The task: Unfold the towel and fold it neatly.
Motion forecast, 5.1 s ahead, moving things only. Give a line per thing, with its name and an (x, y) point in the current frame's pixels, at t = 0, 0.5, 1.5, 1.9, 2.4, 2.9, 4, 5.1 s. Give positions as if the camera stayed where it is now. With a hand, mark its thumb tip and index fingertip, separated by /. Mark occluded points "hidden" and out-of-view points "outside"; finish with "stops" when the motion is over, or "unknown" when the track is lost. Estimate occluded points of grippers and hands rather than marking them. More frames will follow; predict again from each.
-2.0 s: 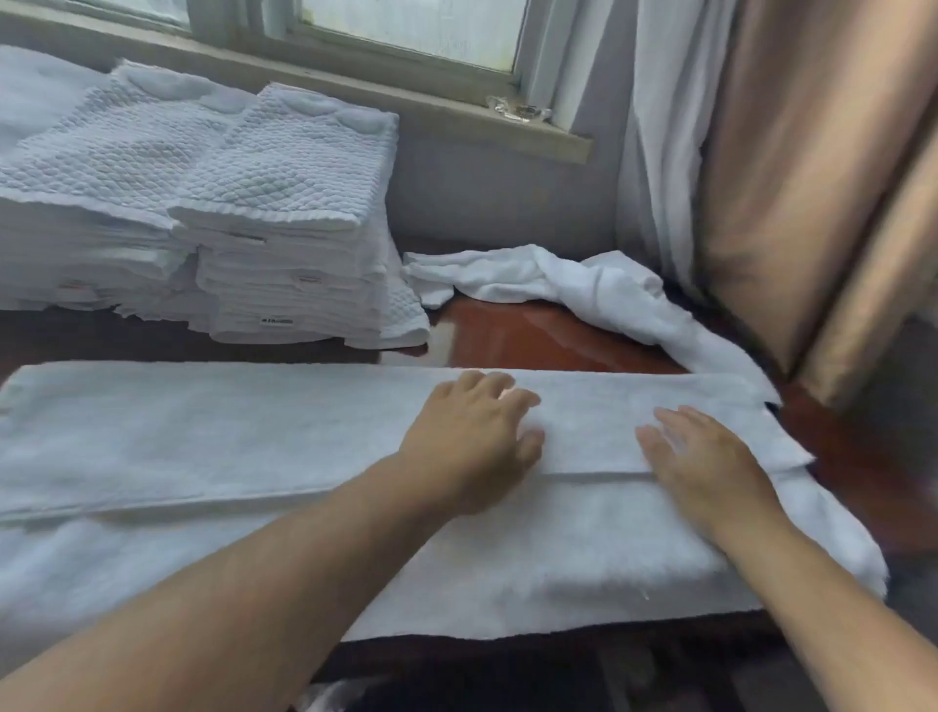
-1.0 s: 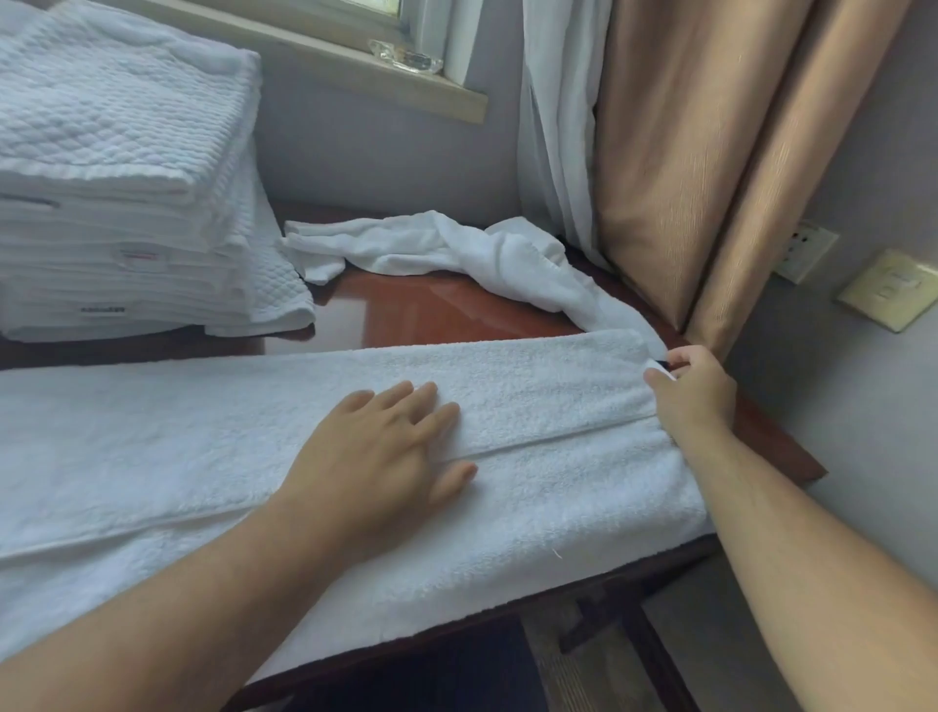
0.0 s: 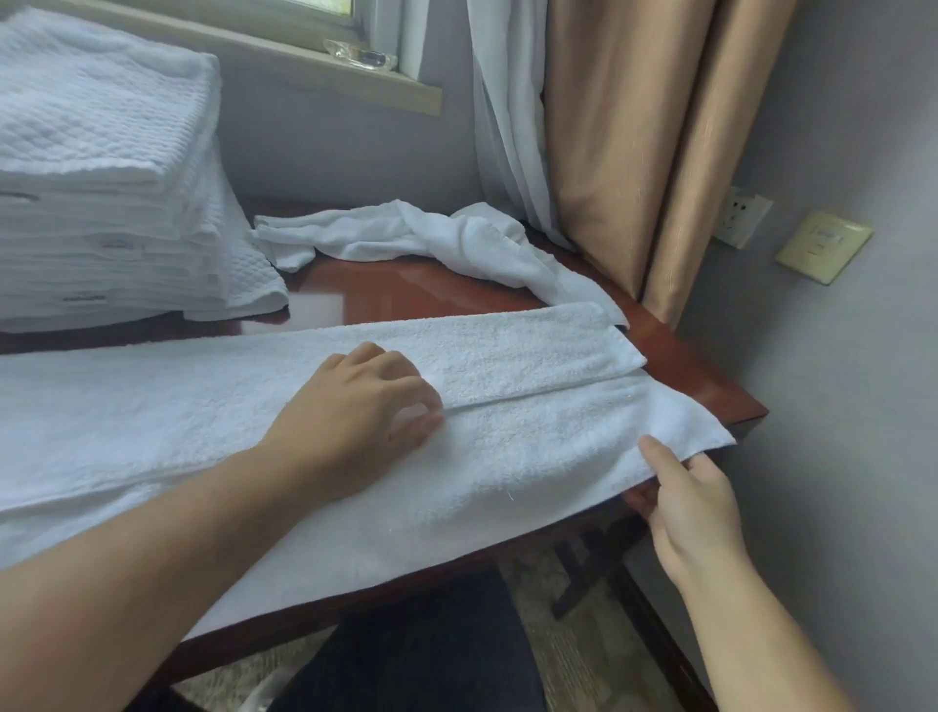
white towel with purple flower: (249, 423) (275, 424) (370, 430) (374, 406) (364, 407) (273, 409) (85, 461) (55, 447)
left hand: (445, 409)/(437, 410) (500, 441)/(502, 427) (453, 310)/(447, 319) (452, 315)/(416, 317) (437, 326)/(394, 327) (305, 321)/(294, 338) outside outside
right hand: (641, 435)/(635, 422) (644, 356)/(642, 343) (654, 345)/(636, 335) (623, 307)/(621, 321) (589, 314)/(606, 326) (411, 348)/(425, 346) outside outside

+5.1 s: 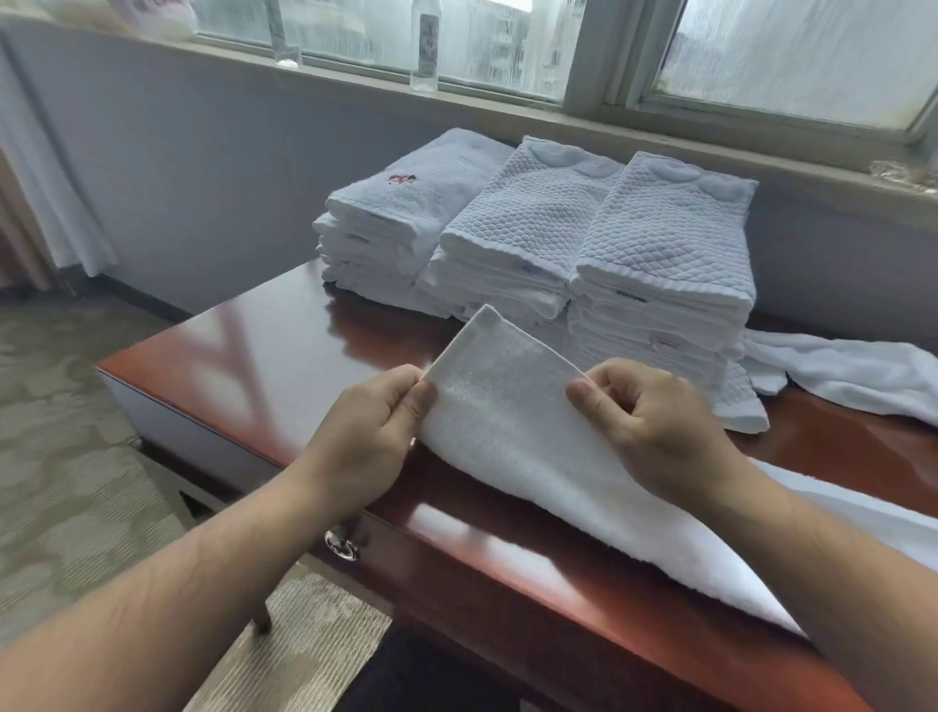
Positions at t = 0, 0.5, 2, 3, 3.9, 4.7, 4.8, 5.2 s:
white towel with purple flower: (638, 514) (656, 525) (647, 470) (722, 496) (692, 496) (802, 585) (794, 560) (675, 517)
left hand: (434, 381)/(421, 416) (441, 383)/(418, 417) (873, 535)/(873, 492) (881, 526)/(930, 520) (897, 537)/(926, 539) outside (893, 407)/(928, 479) (674, 440)/(686, 451)
right hand: (569, 382)/(592, 416) (608, 410)/(620, 427) outside outside outside outside outside (743, 516)/(702, 471)

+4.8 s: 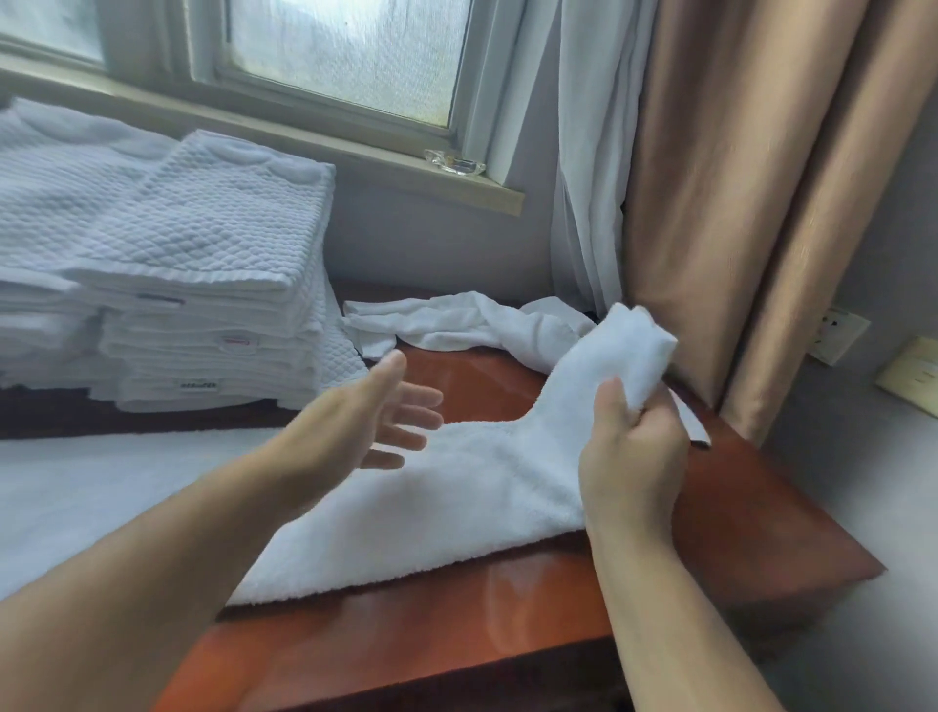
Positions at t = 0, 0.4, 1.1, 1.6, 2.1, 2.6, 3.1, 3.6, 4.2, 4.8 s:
white towel with purple flower: (366, 514) (230, 533) (41, 528) (2, 531) (50, 533) (118, 524) (44, 613) (166, 534) (62, 405) outside
left hand: (396, 354)/(443, 401) (249, 444)/(269, 449) outside outside (14, 493)/(45, 418) (23, 497)/(42, 423) outside/(68, 464) (26, 527)/(3, 450) (41, 485)/(89, 487) outside
right hand: (615, 378)/(600, 377) (300, 501)/(263, 470) (241, 602)/(234, 524) (174, 504)/(192, 472) (235, 480)/(237, 434) (377, 442)/(342, 466) (244, 506)/(242, 484) (305, 462)/(309, 432) (326, 290)/(298, 263) outside/(102, 12)

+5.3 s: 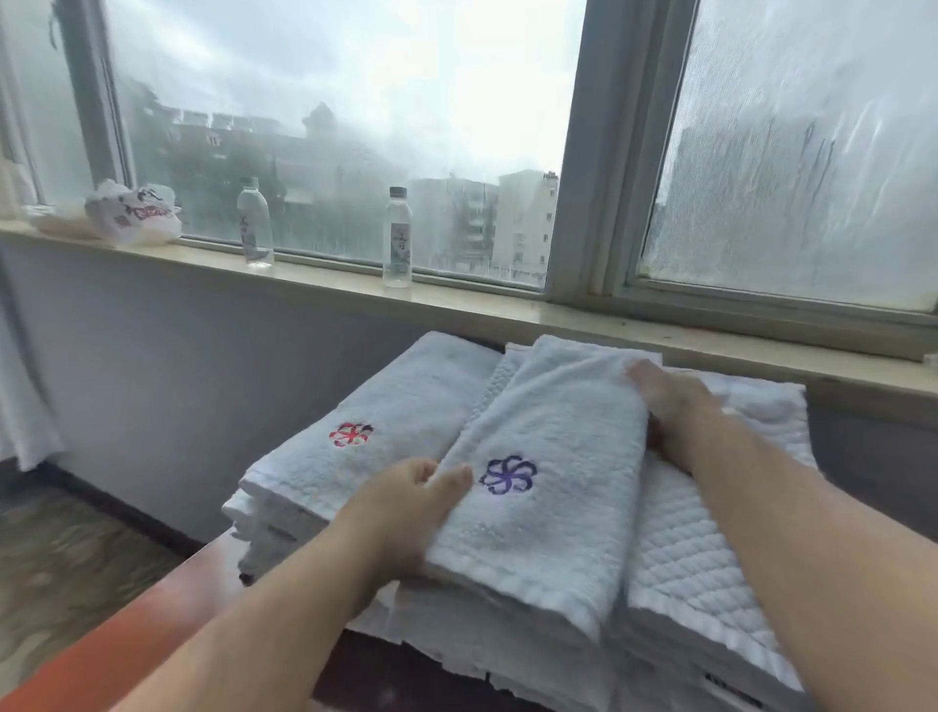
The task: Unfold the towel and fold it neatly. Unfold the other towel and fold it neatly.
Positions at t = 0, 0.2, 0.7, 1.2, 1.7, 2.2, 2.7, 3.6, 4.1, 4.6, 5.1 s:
white towel with purple flower: (545, 455) (549, 462) (538, 457) (549, 465) (526, 451) (474, 367) stops
left hand: (471, 460)/(464, 501) (462, 461)/(453, 478) (468, 463)/(431, 423) (605, 548)/(478, 417) (603, 547)/(478, 438) outside outside outside outside outside outside
right hand: (612, 365)/(609, 384) (600, 365)/(599, 362) (602, 351)/(629, 327) (532, 380)/(538, 374) (543, 395)/(552, 376) outside outside outside outside outside outside

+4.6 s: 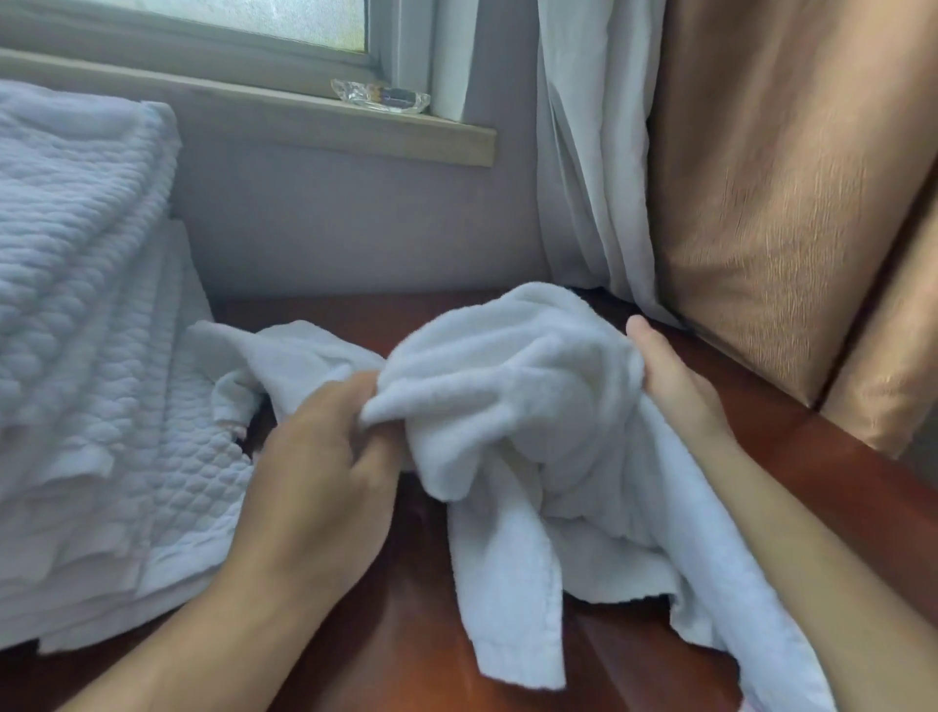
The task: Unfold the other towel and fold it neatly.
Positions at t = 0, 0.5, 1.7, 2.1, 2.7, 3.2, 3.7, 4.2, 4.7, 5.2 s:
white towel with reddish-brown flower: (528, 426) (454, 471) (425, 618) outside outside outside outside outside outside outside
left hand: (387, 406)/(413, 420) (381, 419)/(343, 404) outside/(135, 656) outside/(371, 697) outside/(304, 616) outside/(404, 675) outside outside outside unknown
right hand: (612, 310)/(600, 345) (487, 445)/(479, 449) (608, 564)/(603, 504) (627, 514)/(606, 533) (703, 550)/(700, 556) (606, 531)/(642, 480) (535, 524)/(564, 484) outside outside outside

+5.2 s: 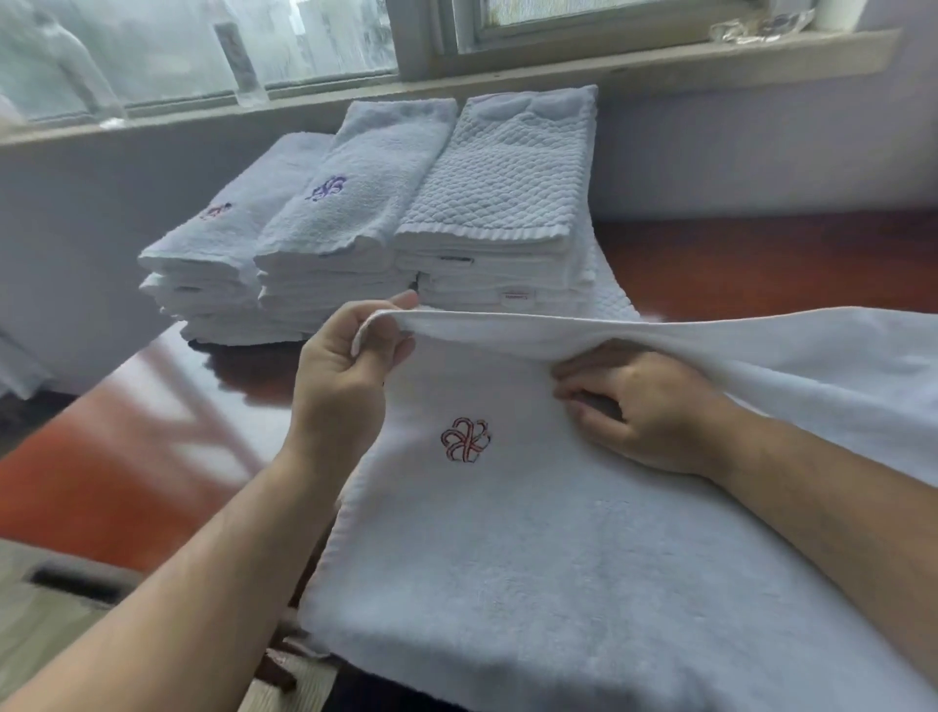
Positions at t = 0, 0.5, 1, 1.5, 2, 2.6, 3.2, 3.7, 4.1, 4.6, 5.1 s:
white towel with reddish-brown flower: (667, 506) (674, 552) (698, 517) (780, 515) (793, 521) (810, 533) (800, 555) (804, 551) (809, 560) (799, 566) (800, 585)
left hand: (390, 312)/(414, 315) (378, 384)/(414, 425) (536, 358)/(519, 361) (803, 362)/(763, 355) (825, 319)/(803, 339) (890, 332)/(865, 350) (906, 387)/(895, 400) (914, 388)/(925, 397) (928, 439)/outside (925, 459)/outside (916, 498)/outside
right hand: (572, 403)/(556, 388) (594, 427)/(635, 447) (903, 384)/outside outside outside outside outside outside outside outside outside

